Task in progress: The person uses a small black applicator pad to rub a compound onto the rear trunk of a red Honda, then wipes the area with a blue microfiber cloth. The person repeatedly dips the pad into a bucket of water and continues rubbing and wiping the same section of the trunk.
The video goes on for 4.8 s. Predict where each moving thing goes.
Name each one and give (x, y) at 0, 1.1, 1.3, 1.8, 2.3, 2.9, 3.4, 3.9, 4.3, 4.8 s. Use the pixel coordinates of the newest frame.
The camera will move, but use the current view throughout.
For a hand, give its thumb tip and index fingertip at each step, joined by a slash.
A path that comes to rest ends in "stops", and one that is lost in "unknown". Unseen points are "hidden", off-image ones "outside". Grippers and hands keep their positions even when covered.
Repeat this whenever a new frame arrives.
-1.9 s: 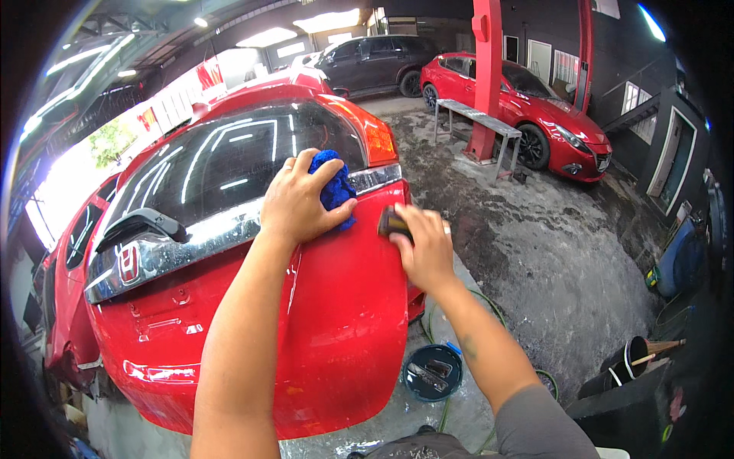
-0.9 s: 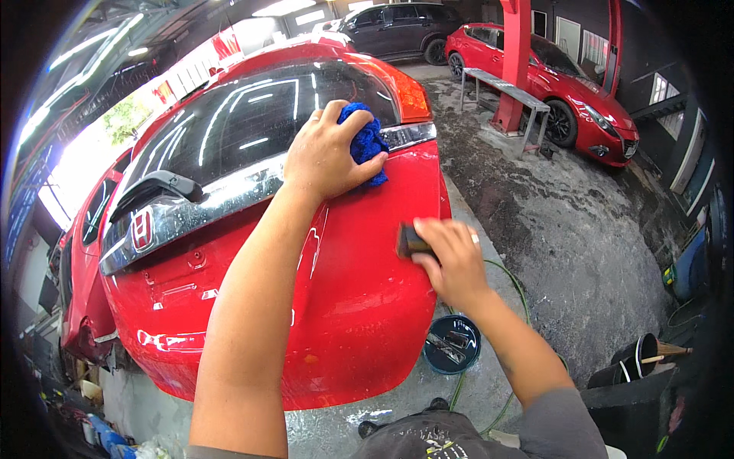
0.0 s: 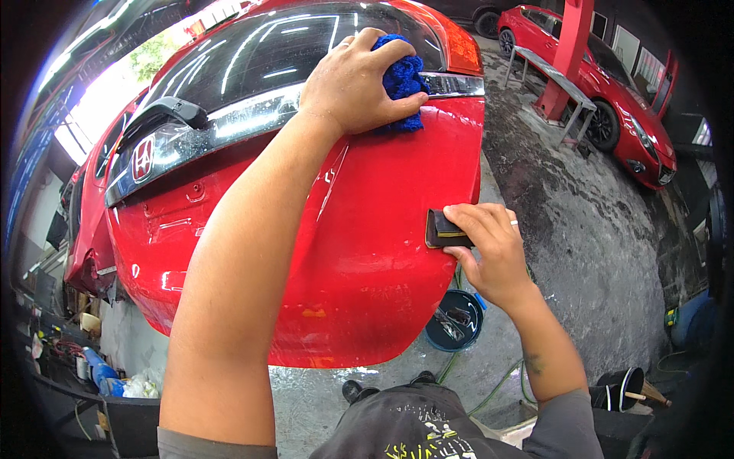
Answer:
blue microfiber cloth: (399, 80) (399, 80) (405, 82) (314, 103) (325, 96) (318, 99) (323, 99) (329, 95) (330, 98) (321, 100)
small black applicator pad: (448, 228) (538, 316) (523, 300) (418, 262) (373, 285) (402, 272) (438, 278) (446, 212) (452, 191) (458, 157)
left hand: (416, 98)/(406, 51) (422, 102)/(410, 51) (425, 111)/(418, 56) (331, 117)/(323, 79) (341, 113)/(331, 72) (336, 114)/(326, 74) (336, 113)/(323, 74) (339, 112)/(330, 74) stops
right hand: (451, 248)/(449, 205) (537, 315)/(546, 281) (503, 299)/(529, 259) (425, 271)/(403, 243) (387, 285)/(363, 265) (418, 289)/(401, 258) (442, 283)/(429, 249) (442, 240)/(443, 201) (445, 223)/(453, 182) (449, 187)/(464, 149)

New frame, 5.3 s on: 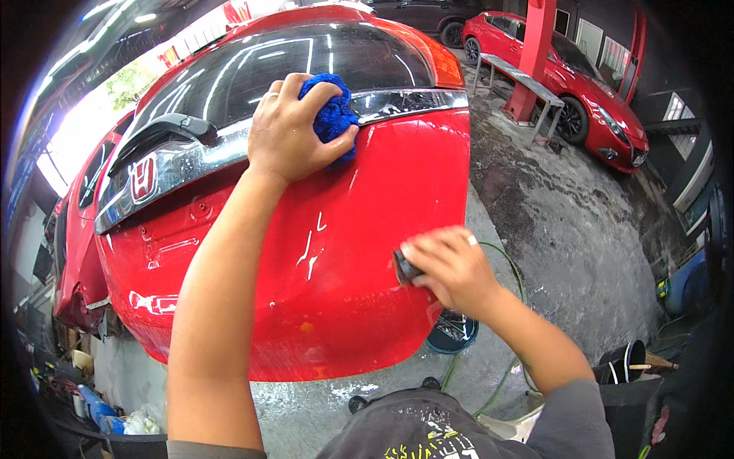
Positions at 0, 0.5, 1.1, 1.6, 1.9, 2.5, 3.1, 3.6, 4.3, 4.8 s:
blue microfiber cloth: (330, 116) (335, 114) (345, 115) (343, 114) (346, 114) (343, 116) (343, 112) (337, 115) (335, 113) (391, 234)
small black applicator pad: (409, 265) (386, 289) (353, 251) (335, 292) (333, 301) (367, 189) (406, 139) (341, 262) (382, 267) (513, 381)
left hand: (349, 127)/(335, 94) (353, 128)/(340, 91) (362, 125)/(347, 91) (359, 125)/(344, 91) (362, 128)/(347, 93) (357, 130)/(345, 95) (353, 129)/(341, 94) (350, 126)/(337, 92) (349, 128)/(341, 92) (424, 259)/(414, 238)
right hand: (420, 279)/(406, 247) (393, 294)/(380, 259) (356, 283)/(352, 245) (344, 302)/(338, 267) (343, 306)/(339, 271) (366, 218)/(372, 176) (392, 171)/(398, 127) (355, 247)/(341, 221) (395, 282)/(379, 255) (510, 370)/(525, 363)

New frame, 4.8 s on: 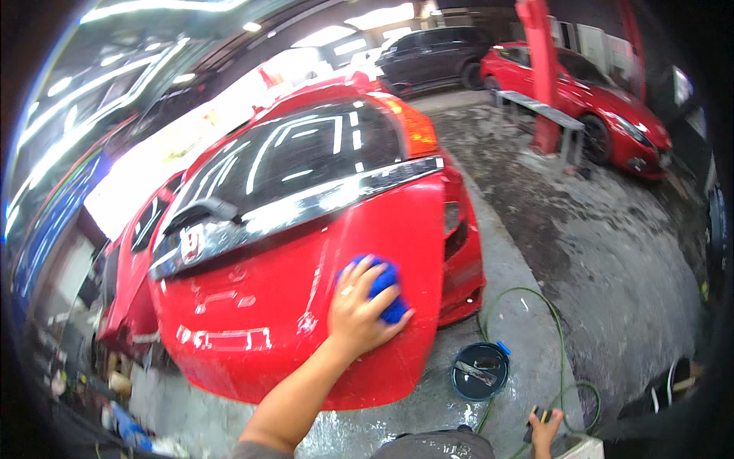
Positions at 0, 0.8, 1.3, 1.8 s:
blue microfiber cloth: (378, 288) (347, 343) (206, 329) (301, 370)
small black applicator pad: (537, 423) hidden hidden (535, 407)
left hand: (410, 308)/(397, 291) (366, 356)/(354, 344) (216, 330)/(203, 323) (328, 378)/(307, 366)
right hand: (533, 412)/(550, 404) (524, 424)/(529, 420) (538, 449)/(548, 440) (529, 401)/(541, 398)

